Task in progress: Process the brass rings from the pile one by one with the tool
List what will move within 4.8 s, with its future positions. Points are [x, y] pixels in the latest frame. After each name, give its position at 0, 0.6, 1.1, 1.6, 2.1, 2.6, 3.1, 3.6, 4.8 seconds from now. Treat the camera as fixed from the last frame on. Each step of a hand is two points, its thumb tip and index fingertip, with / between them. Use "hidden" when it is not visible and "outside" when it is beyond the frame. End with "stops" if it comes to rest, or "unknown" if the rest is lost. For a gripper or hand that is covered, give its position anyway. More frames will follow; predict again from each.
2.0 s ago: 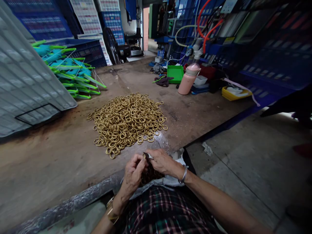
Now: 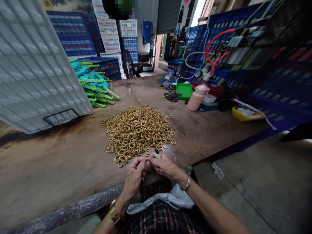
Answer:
small trimming knife with white handle: [157, 155] [155, 159] [152, 167] [154, 162] [165, 150] [156, 158] [155, 160] [154, 162] [157, 156]
brass ring: [147, 159] [149, 163] [148, 166] [149, 169] [142, 178] hidden hidden hidden hidden
left hand: [145, 159]/[147, 164] [149, 164]/[150, 169] [148, 165]/[148, 169] [151, 170]/[150, 175] [145, 168]/[145, 166] unknown
right hand: [150, 159]/[152, 161] [149, 159]/[151, 165] [153, 170]/[150, 170] [158, 167]/[154, 163] [163, 152]/[164, 149] [151, 163]/[150, 163] [149, 161]/[151, 167] [148, 164]/[147, 169] [161, 159]/[157, 156]

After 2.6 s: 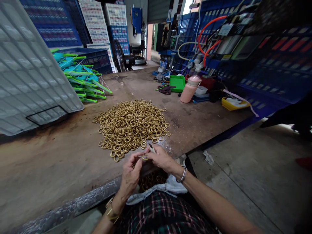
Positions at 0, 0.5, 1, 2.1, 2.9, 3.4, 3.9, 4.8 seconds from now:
small trimming knife with white handle: [152, 150] [151, 151] [150, 153] [153, 148] [154, 146] [149, 150] [148, 151] [144, 158]
brass ring: hidden hidden hidden hidden [148, 146] [141, 157] stops
right hand: [147, 154]/[147, 155] [145, 153]/[147, 159] [144, 156]/[144, 161] [157, 150]/[153, 148] [150, 146]/[149, 147] [143, 151]/[146, 158] [142, 153]/[143, 157] [146, 160]/[142, 161]

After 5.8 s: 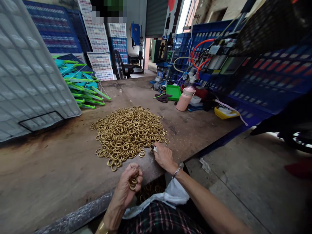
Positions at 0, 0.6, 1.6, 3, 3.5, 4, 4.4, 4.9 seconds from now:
small trimming knife with white handle: [154, 148] [147, 160] [144, 166] [147, 149] [147, 152] [146, 155] [144, 158] [146, 154]
brass ring: hidden hidden hidden [144, 156] [139, 156] [138, 158] [136, 160] [138, 163]
left hand: [137, 167]/[137, 168] [138, 163]/[138, 167] [139, 165]/[138, 170] [130, 161]/[134, 163] [137, 159]/[137, 158] unknown
right hand: [155, 150]/[153, 148] [141, 161]/[140, 162] [145, 168]/[142, 169] [146, 150]/[144, 152] unknown

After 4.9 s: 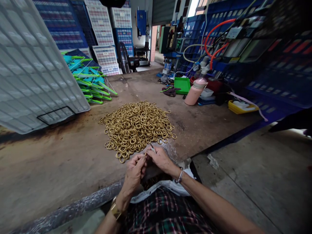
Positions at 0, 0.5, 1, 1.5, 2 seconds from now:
small trimming knife with white handle: [153, 149] [149, 158] [171, 183] [174, 195] [158, 153]
brass ring: [145, 157] [149, 172] [154, 191] hidden hidden
right hand: [148, 151]/[147, 157] [154, 158]/[150, 158] [174, 187]/[164, 180] [170, 196]/[171, 200] [158, 155]/[155, 150]

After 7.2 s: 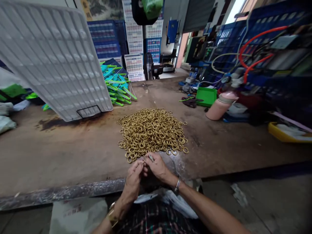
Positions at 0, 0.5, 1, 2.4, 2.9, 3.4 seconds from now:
small trimming knife with white handle: [151, 157] [152, 165] [146, 174] [145, 148] [145, 150] [144, 147]
brass ring: [144, 162] [143, 170] [141, 172] [131, 178] hidden hidden
left hand: [143, 161]/[146, 165] [141, 172]/[144, 176] [139, 173]/[142, 179] [134, 168]/[134, 173] [139, 165]/[139, 168] [138, 166]/[138, 169]
right hand: [145, 156]/[145, 163] [145, 165]/[143, 169] [150, 178]/[143, 177] [147, 149]/[144, 147] [147, 152]/[142, 146] [147, 149]/[143, 145]

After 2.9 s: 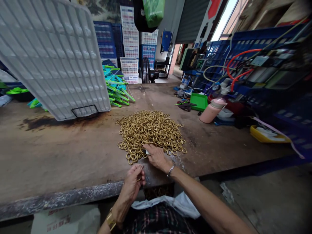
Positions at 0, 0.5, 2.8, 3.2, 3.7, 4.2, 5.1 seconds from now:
small trimming knife with white handle: [146, 151] [146, 148] [162, 158] [162, 162] [162, 166] [155, 173] [179, 187]
brass ring: hidden hidden [154, 160] [155, 166] [154, 168] [153, 169] [158, 193]
left hand: [144, 166]/[142, 168] [143, 167]/[141, 170] [155, 161]/[155, 168] [156, 167]/[154, 171] [153, 169]/[152, 174] [153, 170]/[151, 175] [160, 192]/[156, 200]
right hand: [149, 153]/[143, 147] [149, 150]/[144, 146] [156, 158]/[155, 163] [155, 163]/[156, 171] [157, 165]/[153, 166] [159, 177]/[152, 173] [180, 189]/[173, 186]

